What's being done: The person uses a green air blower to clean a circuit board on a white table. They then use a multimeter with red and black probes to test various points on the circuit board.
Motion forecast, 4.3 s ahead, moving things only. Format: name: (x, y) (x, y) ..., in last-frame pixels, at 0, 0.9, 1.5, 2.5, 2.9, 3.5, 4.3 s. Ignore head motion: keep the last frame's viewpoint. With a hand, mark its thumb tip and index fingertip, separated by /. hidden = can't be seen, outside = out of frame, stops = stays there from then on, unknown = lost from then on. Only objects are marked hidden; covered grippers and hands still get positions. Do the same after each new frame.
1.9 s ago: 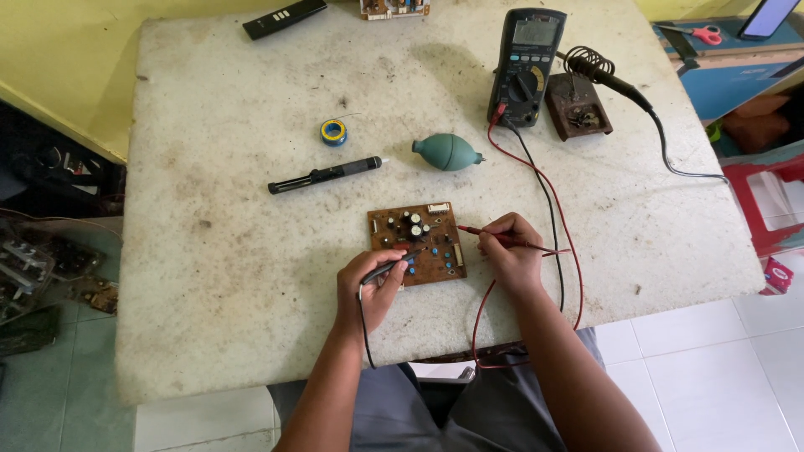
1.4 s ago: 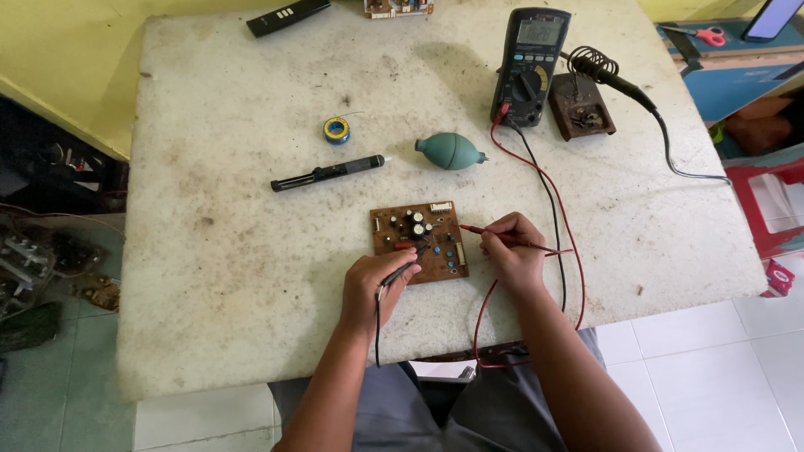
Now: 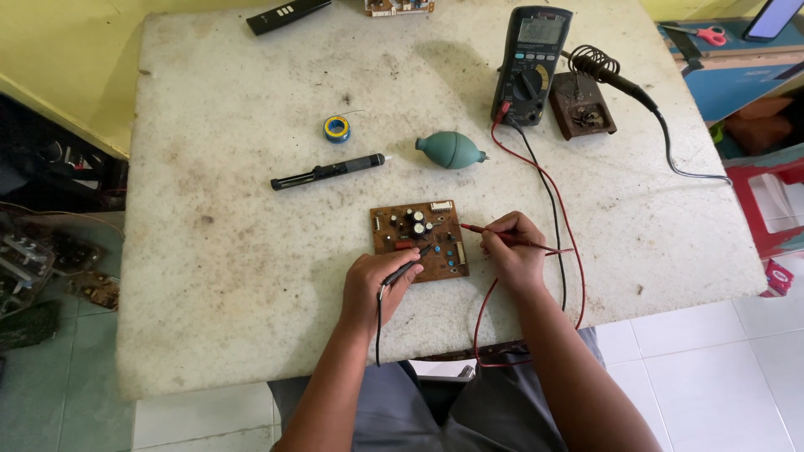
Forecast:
brown circuit board: (420, 242) (420, 242) (420, 242) (419, 244) (416, 247) (411, 258) (428, 282)
black multimeter probe: (404, 267) (405, 268) (404, 268) (379, 268) (371, 266) (367, 264) (385, 233)
red multimeter probe: (492, 232) (493, 233) (492, 233) (485, 205) (483, 199) (480, 223) (508, 286)
left hand: (421, 262)/(423, 253) (420, 263)/(422, 254) (420, 263)/(420, 255) (400, 262)/(398, 257) (387, 259)/(387, 256) (385, 258)/(383, 254) (400, 226)/(397, 222)
right hand: (484, 234)/(488, 233) (485, 234)/(489, 232) (485, 234)/(488, 232) (459, 213)/(450, 200) (461, 217)/(457, 206) (461, 239)/(455, 227) (487, 308)/(488, 299)

